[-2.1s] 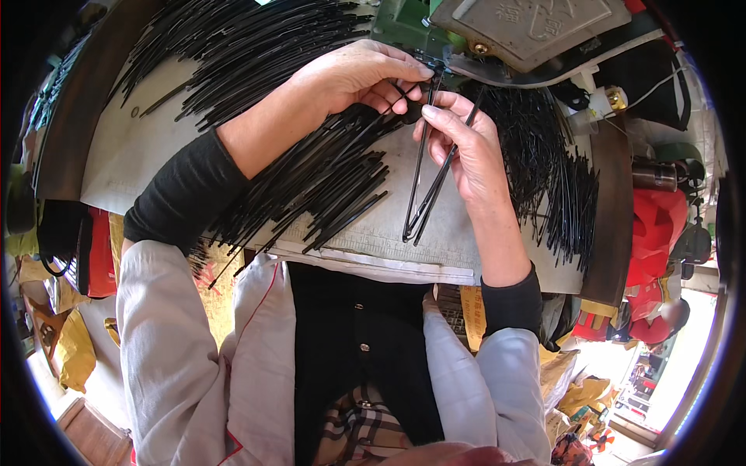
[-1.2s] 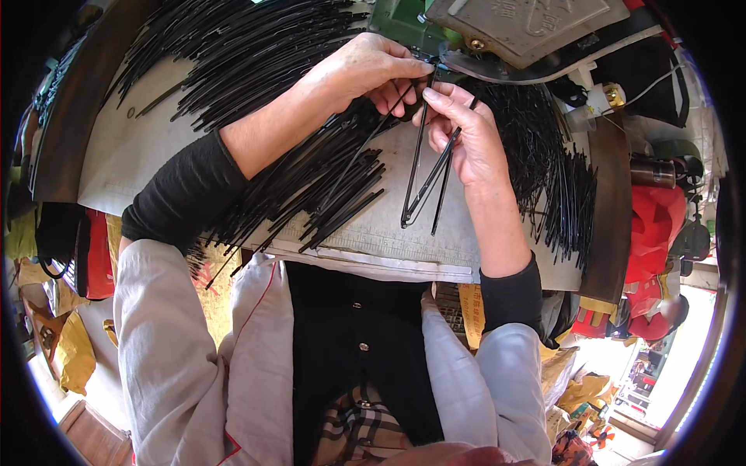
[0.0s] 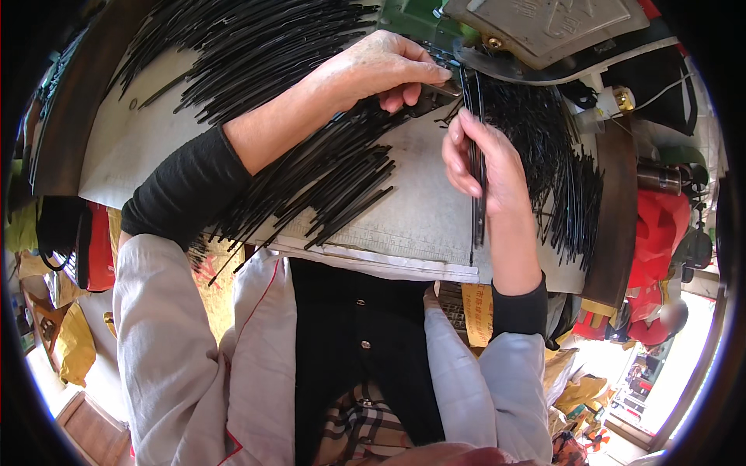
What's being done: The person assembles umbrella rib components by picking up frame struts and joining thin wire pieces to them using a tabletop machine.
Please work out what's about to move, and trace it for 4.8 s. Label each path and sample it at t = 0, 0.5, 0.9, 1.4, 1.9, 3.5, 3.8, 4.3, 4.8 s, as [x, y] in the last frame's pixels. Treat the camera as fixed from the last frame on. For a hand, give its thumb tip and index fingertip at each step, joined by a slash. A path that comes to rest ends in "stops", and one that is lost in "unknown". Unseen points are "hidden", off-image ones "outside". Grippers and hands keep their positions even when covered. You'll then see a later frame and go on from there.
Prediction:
folding black umbrella strut assembly: [477, 161] [562, 187] hidden hidden hidden hidden hidden hidden hidden
long thin black umbrella rib: [472, 163] [562, 189] hidden hidden hidden hidden hidden hidden hidden
thin hooked wire: hidden hidden hidden hidden hidden [502, 167] [500, 167] [491, 156] [473, 144]
left hand: [451, 75]/[430, 92] [422, 85]/[414, 99] [440, 135]/[430, 133] [425, 153]/[411, 150] [421, 149]/[411, 139] [389, 99]/[381, 91] [372, 74]/[364, 73] [383, 92]/[380, 82] [389, 107]/[384, 98]
right hand: [471, 111]/[460, 144] [553, 171]/[536, 174] [559, 183]/[569, 174] [511, 149]/[518, 136] [548, 147]/[548, 134] [502, 168]/[499, 162] [502, 166]/[497, 160] [491, 156]/[484, 151] [474, 146]/[466, 142]

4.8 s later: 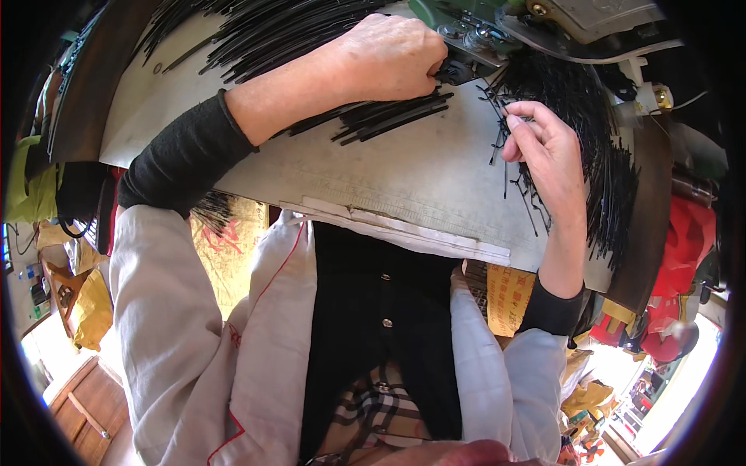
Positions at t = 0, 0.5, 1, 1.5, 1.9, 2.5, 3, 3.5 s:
thin hooked wire: [513, 120] [488, 99] [494, 94] [505, 79] [506, 77] [592, 123] hidden hidden
folding black umbrella strut assembly: hidden [433, 49] [438, 47] [443, 41] [442, 41] [546, 120] hidden hidden
left hand: [426, 74]/[420, 65] [453, 53]/[449, 55] [465, 43]/[465, 50] [482, 30]/[466, 45] [479, 31]/[467, 46] [451, 116]/[448, 120] [166, 86]/[327, 63] unknown
right hand: [514, 122]/[505, 117] [494, 101]/[481, 95] [498, 95]/[483, 86] [510, 83]/[496, 73] [514, 84]/[498, 73] [591, 116]/[571, 101] [580, 125]/[558, 118] [578, 128]/[558, 126]

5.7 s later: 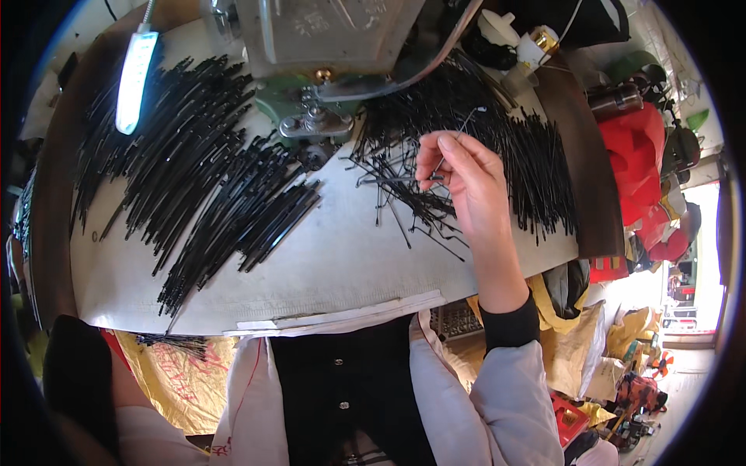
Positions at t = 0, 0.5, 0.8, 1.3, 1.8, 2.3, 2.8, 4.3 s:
thin hooked wire: [457, 137] [443, 129] hidden hidden hidden [387, 138] [343, 129] [338, 122]
folding black umbrella strut assembly: [436, 177] [406, 169] [406, 167] [414, 165] [408, 168] [399, 205] [377, 191] [366, 183]
right hand: [451, 138]/[423, 142] [439, 131]/[414, 135] [444, 134]/[423, 135] [438, 128]/[420, 130] [415, 120]/[402, 125] [382, 135]/[375, 151] [330, 144]/[343, 152] [326, 127]/[329, 146]

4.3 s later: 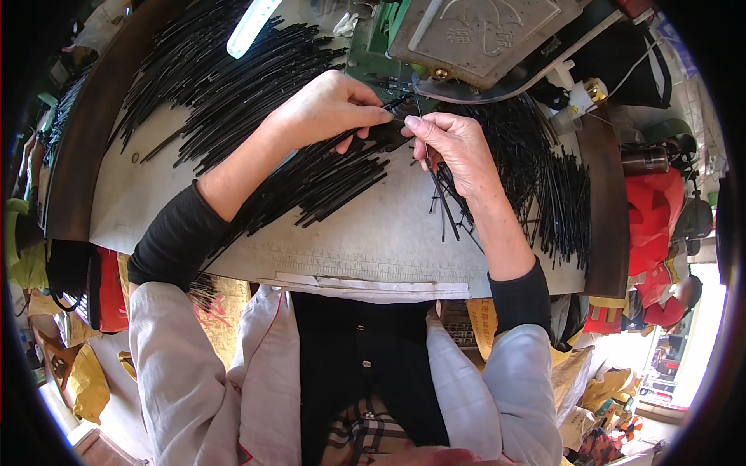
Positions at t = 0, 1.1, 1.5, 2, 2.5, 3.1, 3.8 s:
folding black umbrella strut assembly: [434, 177] [392, 128] [391, 142] [402, 99] [409, 95] [413, 119] [416, 246]
left hand: [388, 117]/[380, 123] [390, 141]/[374, 148] [391, 160]/[375, 167] [374, 90]/[370, 106] [382, 87]/[379, 96] [378, 95]/[375, 99] [371, 134]/[360, 125]
right hand: [411, 120]/[406, 137] [394, 158]/[386, 160] [413, 143]/[403, 135] [457, 106]/[443, 106] [462, 105]/[447, 102] [456, 112]/[455, 103] [385, 178]/[386, 165]

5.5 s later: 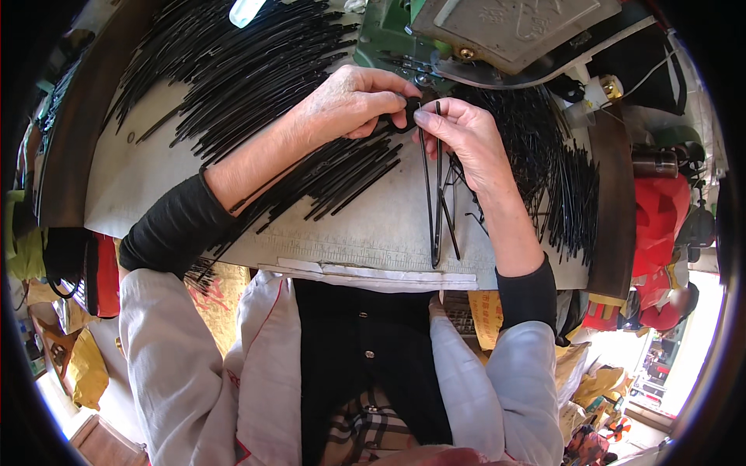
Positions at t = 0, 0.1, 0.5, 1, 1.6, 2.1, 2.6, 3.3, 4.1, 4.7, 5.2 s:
folding black umbrella strut assembly: [434, 186] [432, 187] [430, 184] [435, 168] [430, 166] [436, 165] [428, 164] [421, 161] [464, 175] hidden hidden
long thin black umbrella rib: hidden [313, 152] [315, 151] [321, 142] [328, 132] [364, 148] [375, 158] [374, 152] [463, 187] hidden hidden
right hand: [419, 114]/[417, 117] [419, 112]/[416, 116] [423, 105]/[418, 109] [428, 86]/[429, 93] [429, 104]/[426, 112] [429, 102]/[425, 108] [428, 98]/[422, 103] [426, 93]/[420, 98] [459, 115]/[447, 135] [525, 159]/[530, 143] [473, 148]/[474, 145]

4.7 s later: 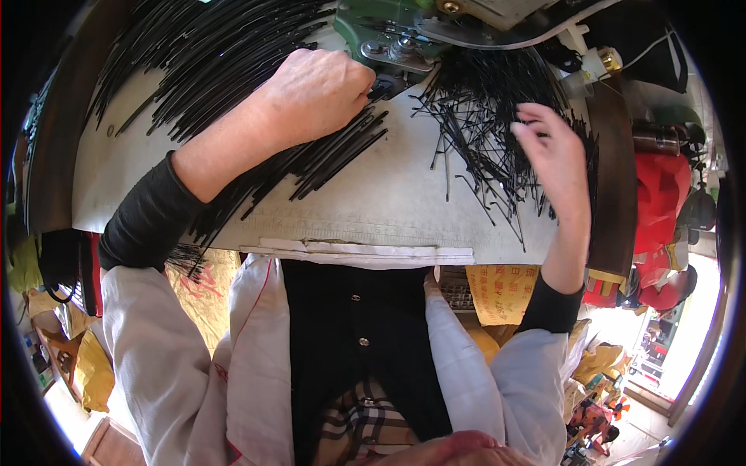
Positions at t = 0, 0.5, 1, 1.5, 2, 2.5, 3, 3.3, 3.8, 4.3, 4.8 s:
folding black umbrella strut assembly: hidden hidden hidden hidden hidden [335, 123] [339, 108] [347, 94] [356, 87] [363, 57] [366, 58]
thin hooked wire: hidden hidden hidden hidden hidden [422, 100] [419, 81] [410, 96] [419, 88] [424, 71] [425, 70]
left hand: [359, 95]/[354, 87] [356, 99]/[351, 95] [362, 99]/[357, 94] [353, 89]/[346, 85] [359, 113]/[353, 108] [368, 109]/[365, 98] [383, 89]/[381, 79] [384, 78]/[377, 71] [386, 73]/[379, 63] [396, 52]/[387, 49] [397, 52]/[389, 42]
right hand: [521, 126]/[526, 109] [464, 113]/[465, 110] [454, 102]/[454, 97] [447, 108]/[451, 106] [435, 109]/[437, 103] [431, 112]/[428, 100] [428, 85]/[430, 79] [412, 102]/[401, 92] [421, 93]/[406, 87] [428, 72]/[412, 69] [429, 73]/[413, 70]

